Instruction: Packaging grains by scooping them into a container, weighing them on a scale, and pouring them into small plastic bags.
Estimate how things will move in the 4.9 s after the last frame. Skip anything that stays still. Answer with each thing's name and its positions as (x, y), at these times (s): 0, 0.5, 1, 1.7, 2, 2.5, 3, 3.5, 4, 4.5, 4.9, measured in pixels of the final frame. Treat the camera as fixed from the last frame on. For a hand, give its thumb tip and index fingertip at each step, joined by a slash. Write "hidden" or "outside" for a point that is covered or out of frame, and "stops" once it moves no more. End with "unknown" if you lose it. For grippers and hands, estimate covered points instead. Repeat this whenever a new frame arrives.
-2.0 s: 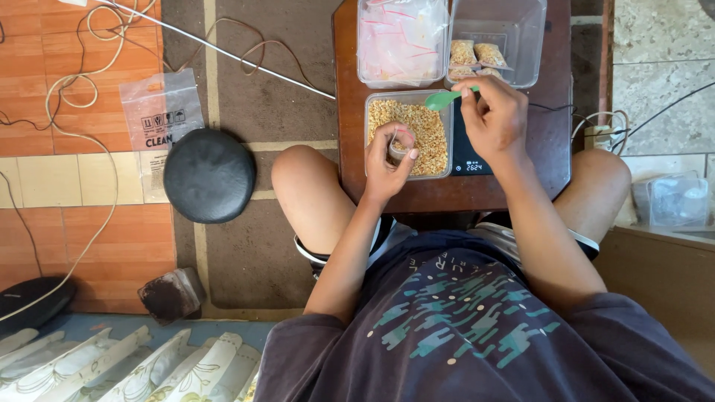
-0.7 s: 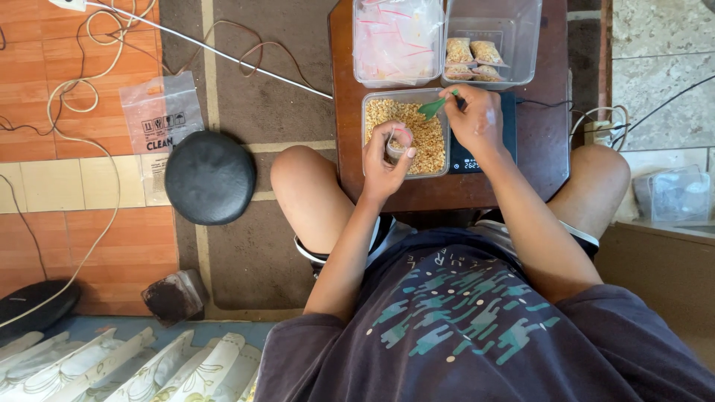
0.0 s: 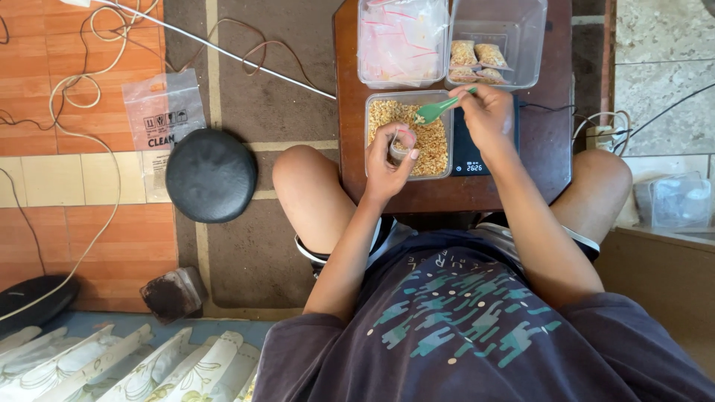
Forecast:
green plastic spoon: (440, 107) (425, 124) (448, 119) (458, 138) (433, 114) (423, 111) (432, 103) (436, 106) (441, 104) (444, 101) (420, 118)
small clear zip bag: (400, 144) (402, 147) (400, 144) (394, 150) (388, 152) (379, 147) (380, 146) (382, 146) (384, 143) (390, 145) (394, 145)
left hand: (418, 148)/(408, 128) (419, 149)/(407, 128) (419, 146)/(408, 126) (410, 151)/(404, 134) (401, 150)/(398, 135) (385, 153)/(387, 128) (390, 153)/(387, 129) (390, 153)/(387, 128) (394, 150)/(388, 125) (404, 147)/(393, 127) (409, 147)/(395, 129)
right hand: (464, 97)/(450, 97) (452, 107)/(434, 110) (476, 106)/(456, 110) (478, 133)/(465, 130) (446, 112)/(438, 107) (432, 112)/(425, 109) (452, 94)/(440, 92) (458, 94)/(446, 94) (465, 91)/(452, 94) (467, 87)/(453, 88) (440, 103)/(426, 105)

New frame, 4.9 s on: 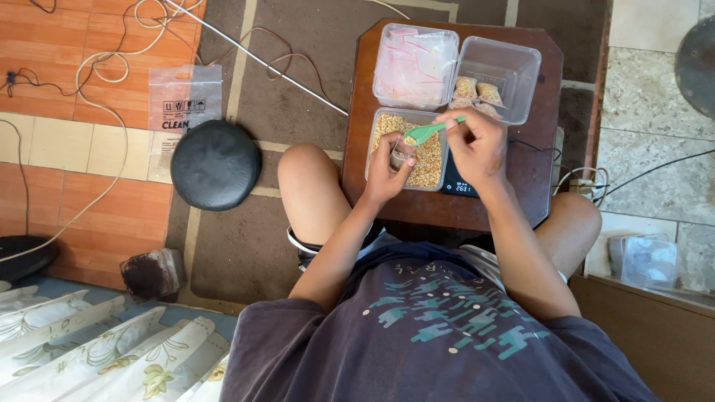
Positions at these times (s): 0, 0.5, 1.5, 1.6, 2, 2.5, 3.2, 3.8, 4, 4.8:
green plastic spoon: (430, 131) (443, 121) (440, 128) (440, 129) (443, 130) (445, 122) (422, 128) (434, 122) (432, 127) (444, 125)
right hand: (450, 121)/(437, 119) (454, 116)/(448, 112) (455, 121)/(447, 121) (458, 121)/(447, 122) (463, 119)/(452, 119) (466, 111)/(454, 111) (441, 118)/(425, 120) (442, 123)/(435, 119) (440, 126)/(433, 123) (465, 115)/(451, 116)

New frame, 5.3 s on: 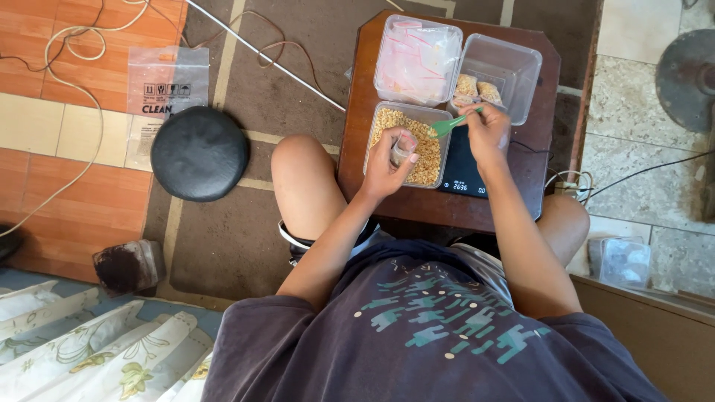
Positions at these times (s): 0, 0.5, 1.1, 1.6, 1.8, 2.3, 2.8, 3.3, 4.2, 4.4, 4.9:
green plastic spoon: (450, 124) (440, 124) (439, 121) (433, 128) (437, 128) (441, 127) (449, 117) (436, 126) (443, 118) (436, 125) (434, 128)
right hand: (472, 115)/(459, 115) (460, 107)/(447, 107) (459, 110)/(443, 112) (441, 124)/(432, 121) (450, 125)/(441, 123) (459, 119)/(447, 118) (472, 106)/(458, 106) (457, 114)/(442, 115) (455, 114)/(446, 111) (442, 126)/(435, 121) (446, 123)/(439, 122)

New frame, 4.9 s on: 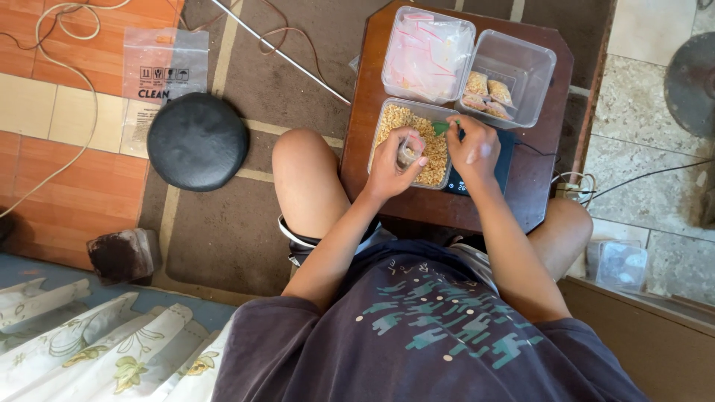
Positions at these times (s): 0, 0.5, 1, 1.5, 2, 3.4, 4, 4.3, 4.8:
green plastic spoon: (444, 126) (449, 127) (442, 123) (449, 123) (453, 124) (448, 130) (552, 250) (557, 284) (570, 315)
left hand: (427, 158)/(418, 135) (428, 158)/(418, 134) (427, 159)/(418, 135) (427, 158)/(418, 135) (427, 158)/(418, 136) (426, 158)/(417, 135) (424, 163)/(418, 144) (424, 169)/(418, 151) (416, 160)/(414, 143)
right hand: (456, 122)/(449, 120) (470, 119)/(460, 118) (450, 123)/(443, 119) (468, 118)/(458, 116) (476, 115)/(463, 113) (471, 126)/(455, 125) (570, 260)/(567, 254) (577, 294)/(577, 290) (598, 324)/(597, 317)

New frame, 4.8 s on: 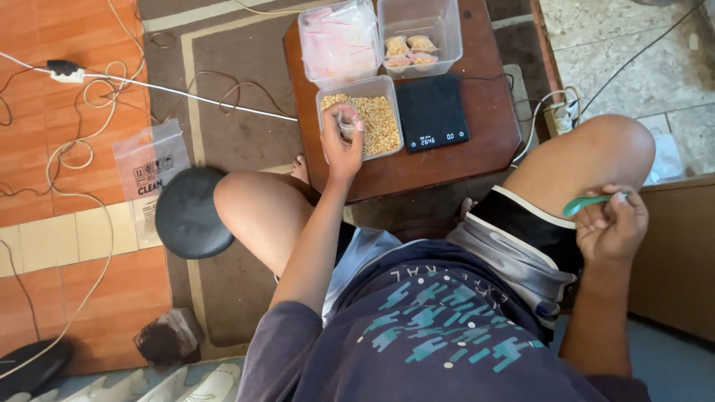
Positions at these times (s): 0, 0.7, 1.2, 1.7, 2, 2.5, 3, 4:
green plastic spoon: (585, 202) (419, 53) (382, 56) (382, 61) (381, 70) (386, 68) (394, 64) (407, 16)
small clear zip bag: (347, 126) (335, 53) (333, 56) (342, 61) (347, 67) (346, 67) (354, 66) (368, 63)
left hand: (360, 122)/(350, 109) (329, 48)/(349, 43) (338, 54)/(344, 53) (351, 59)/(346, 55) (366, 68)/(351, 58) (364, 67)/(349, 57) (373, 72)/(356, 56) (387, 67)/(375, 50)
right hand: (617, 198)/(612, 191) (440, 37)/(430, 38) (390, 51)/(385, 49) (383, 61)/(382, 64) (386, 67)/(385, 68) (393, 58)/(391, 64) (408, 45)/(401, 54) outside/(419, 16)

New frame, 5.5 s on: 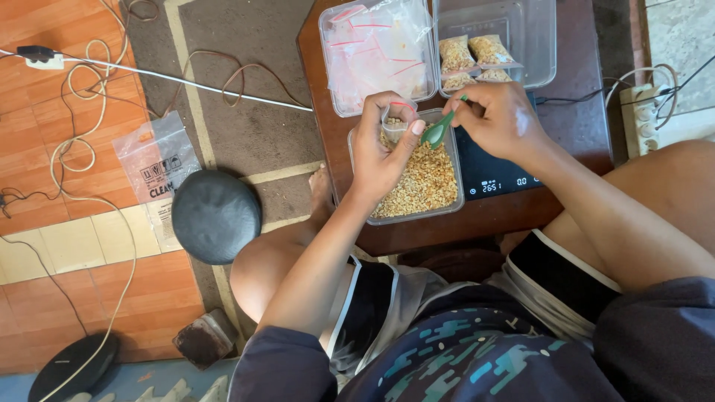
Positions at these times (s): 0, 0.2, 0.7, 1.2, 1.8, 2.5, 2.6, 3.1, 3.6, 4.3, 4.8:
green plastic spoon: (442, 123) (445, 122) (470, 102) (499, 70) (466, 103) (437, 131) (439, 131) (447, 126) (458, 122) (465, 101) (477, 86)
small clear zip bag: (397, 121) (397, 121) (428, 141) (415, 120) (377, 116) (380, 116) (381, 116) (387, 116) (395, 115) (431, 131) (424, 124)
left hand: (420, 120)/(405, 105) (420, 121)/(405, 105) (449, 152)/(435, 119) (437, 129)/(433, 102) (337, 116)/(396, 88) (343, 116)/(398, 92) (343, 114)/(400, 91) (369, 116)/(404, 91) (417, 124)/(409, 99) (453, 147)/(448, 117) (448, 138)/(441, 112)
right hand: (458, 104)/(449, 117) (466, 98)/(451, 108) (505, 79)/(489, 85) (555, 58)/(536, 64) (439, 121)/(434, 124) (443, 115)/(439, 125) (448, 113)/(443, 123) (460, 97)/(453, 119) (473, 94)/(463, 108) (498, 75)/(484, 80) (517, 73)/(498, 80)

